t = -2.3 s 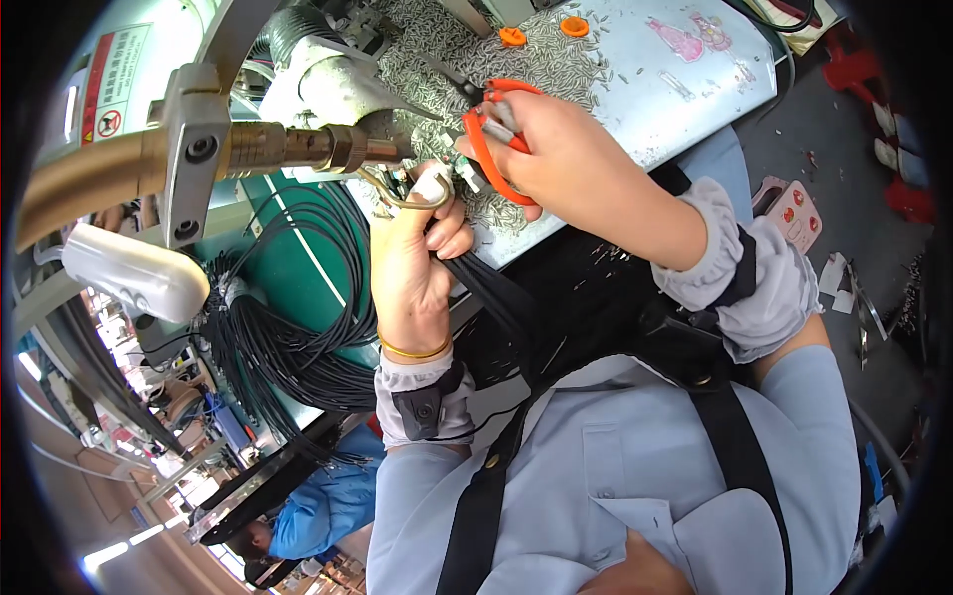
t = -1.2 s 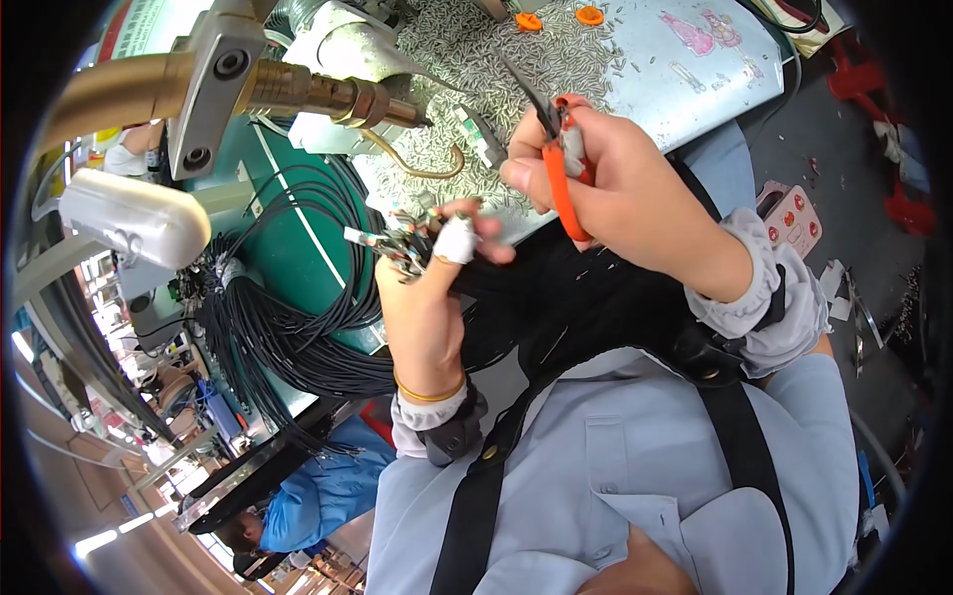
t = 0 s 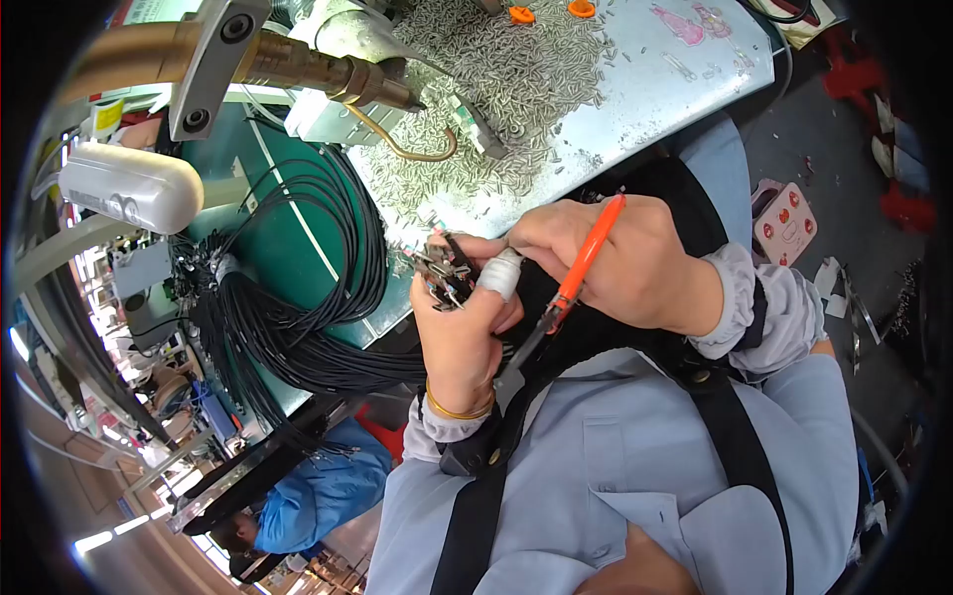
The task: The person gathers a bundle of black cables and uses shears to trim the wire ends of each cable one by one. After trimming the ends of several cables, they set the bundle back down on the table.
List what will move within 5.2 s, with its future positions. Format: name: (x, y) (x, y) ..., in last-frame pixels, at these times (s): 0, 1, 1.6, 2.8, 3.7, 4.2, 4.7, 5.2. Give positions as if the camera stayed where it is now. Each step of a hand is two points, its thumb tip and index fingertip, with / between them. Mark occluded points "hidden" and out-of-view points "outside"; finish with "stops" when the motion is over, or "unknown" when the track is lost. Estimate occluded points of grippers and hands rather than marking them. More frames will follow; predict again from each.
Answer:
orange-handled shears: (569, 290) (581, 204) (484, 94) (579, 259) (577, 188) (575, 219) (483, 91) (486, 95)
bundle of black cables: (459, 280) (438, 220) (435, 215) (447, 260) (444, 265) (435, 224) stops
left hand: (500, 270)/(486, 238) (460, 191)/(460, 179) (431, 149)/(429, 146) (484, 247)/(479, 203) (491, 248)/(474, 221) (463, 201)/(462, 184) (429, 142)/(432, 139) (430, 147)/(430, 142)
right hand: (543, 251)/(533, 232) (541, 220)/(571, 220) (484, 111)/(475, 110) (531, 205)/(520, 187) (540, 226)/(563, 214) (538, 236)/(581, 230) (483, 110)/(487, 116) (493, 115)/(498, 114)

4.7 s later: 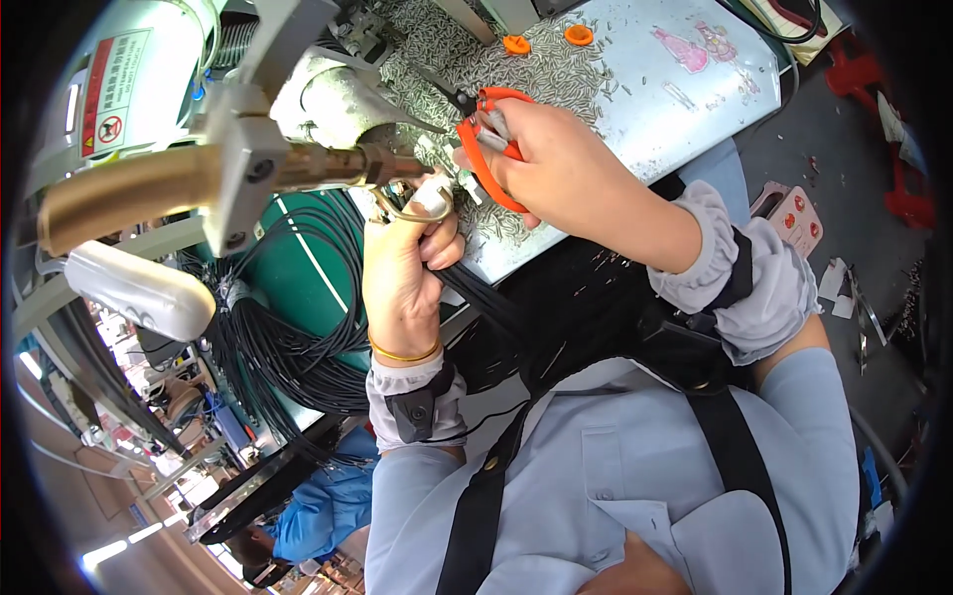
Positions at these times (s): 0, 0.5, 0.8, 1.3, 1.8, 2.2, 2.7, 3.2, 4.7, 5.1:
orange-handled shears: (479, 131) (483, 135) (550, 155) (546, 236) (569, 326) (591, 294) (573, 301) (578, 284) (493, 144) (527, 223)
bundle of black cables: (438, 262) (437, 263) (438, 279) (476, 310) (457, 324) (453, 320) (472, 326) (447, 322) (440, 276) (448, 293)
left hand: (427, 187)/(430, 181) (428, 192)/(429, 185) (453, 241)/(459, 213) (534, 310)/(532, 255) (497, 316)/(477, 272) (493, 316)/(490, 282) (517, 299)/(494, 269) (491, 298)/(478, 282) (438, 210)/(445, 194) (467, 271)/(468, 242)
right hand: (480, 152)/(484, 156) (490, 156)/(495, 154) (508, 182)/(524, 184) (506, 297)/(505, 281) (527, 286)/(525, 264) (543, 297)/(534, 280) (547, 274)/(542, 263) (557, 293)/(596, 284) (479, 165)/(500, 166) (499, 245)/(512, 224)

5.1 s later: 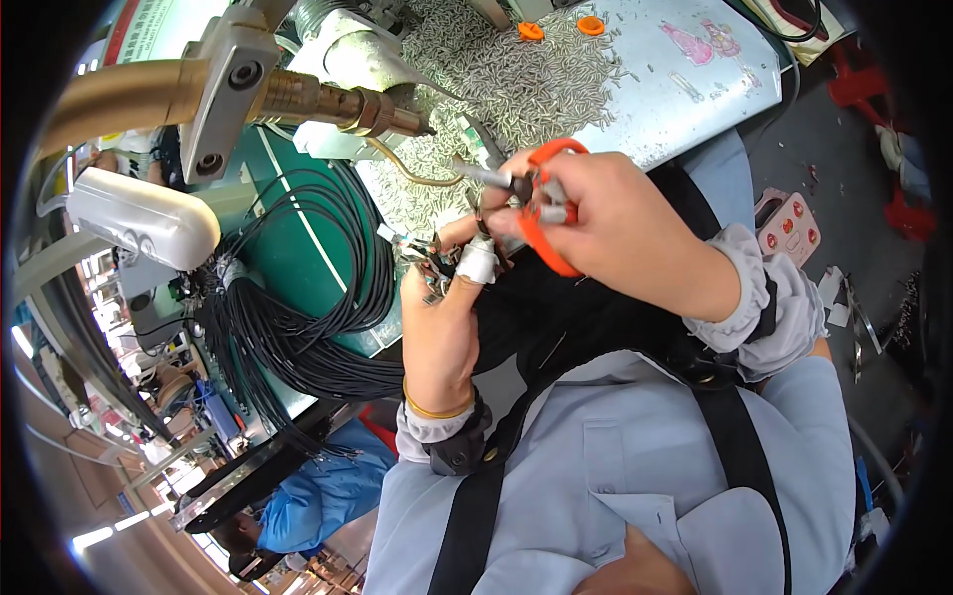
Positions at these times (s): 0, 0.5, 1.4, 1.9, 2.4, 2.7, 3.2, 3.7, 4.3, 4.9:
orange-handled shears: (536, 196) (735, 142) (601, 335) (589, 262) (572, 276) (575, 248) (492, 109) (491, 114) (562, 220) (573, 213)
bundle of black cables: (454, 265) (468, 292) (471, 298) (485, 311) (452, 294) (446, 245) (443, 240) (441, 240) (488, 268) (475, 299)
left hand: (473, 245)/(475, 218) (524, 298)/(504, 236) (511, 293)/(510, 264) (519, 282)/(506, 253) (498, 270)/(490, 251) (474, 223)/(475, 209) (439, 164)/(438, 160) (438, 166)/(437, 165) (525, 268)/(533, 238) (521, 292)/(522, 262)
right hand: (509, 216)/(522, 198) (652, 148)/(672, 144) (573, 273)/(544, 262) (551, 257)/(550, 248) (549, 300)/(590, 277) (539, 262)/(583, 263) (481, 132)/(498, 140) (485, 134)/(493, 132) (529, 231)/(528, 209) (559, 259)/(554, 240)

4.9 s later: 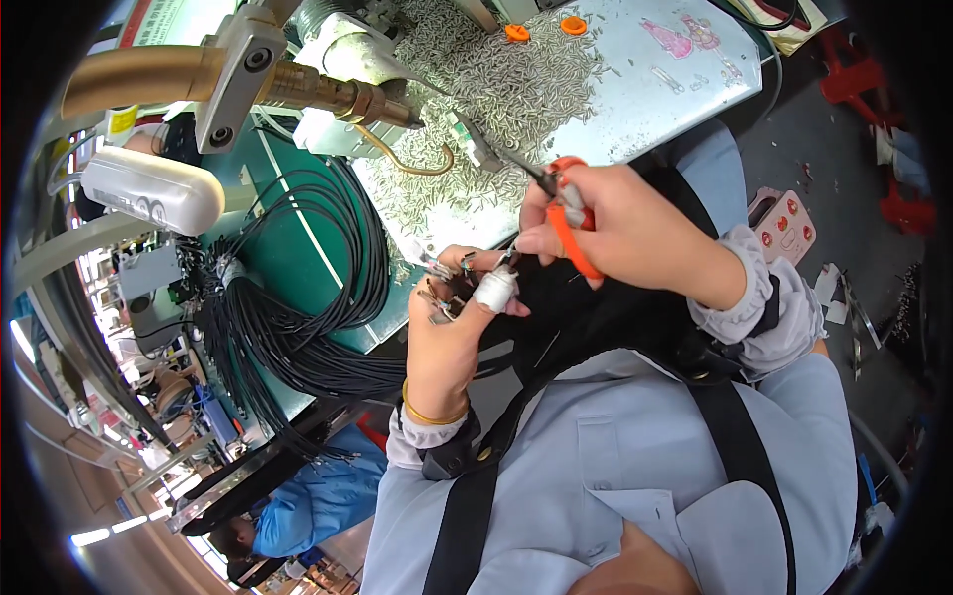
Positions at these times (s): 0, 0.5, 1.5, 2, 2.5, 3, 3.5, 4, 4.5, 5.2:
orange-handled shears: (560, 202) (582, 266) (550, 268) (509, 115) (481, 110) (516, 121) (546, 209) (569, 281) (562, 270) (565, 260)
bundle of black cables: (465, 289) (451, 302) (434, 284) (436, 233) (431, 231) (435, 245) (493, 286) (464, 272) (456, 282) (439, 289)
left hand: (510, 281)/(511, 253) (493, 279)/(479, 252) (478, 255)/(467, 239) (434, 162)/(427, 157) (430, 161)/(425, 154) (444, 189)/(454, 173) (530, 284)/(552, 269) (500, 271)/(504, 235) (508, 272)/(493, 248) (484, 263)/(471, 241)
right hand: (547, 248)/(541, 229) (533, 253)/(531, 240) (531, 286)/(567, 266) (492, 134)/(507, 144) (483, 126)/(484, 129) (485, 143)/(499, 141) (518, 245)/(510, 234) (530, 225)/(520, 198) (541, 236)/(526, 223) (549, 284)/(579, 243)

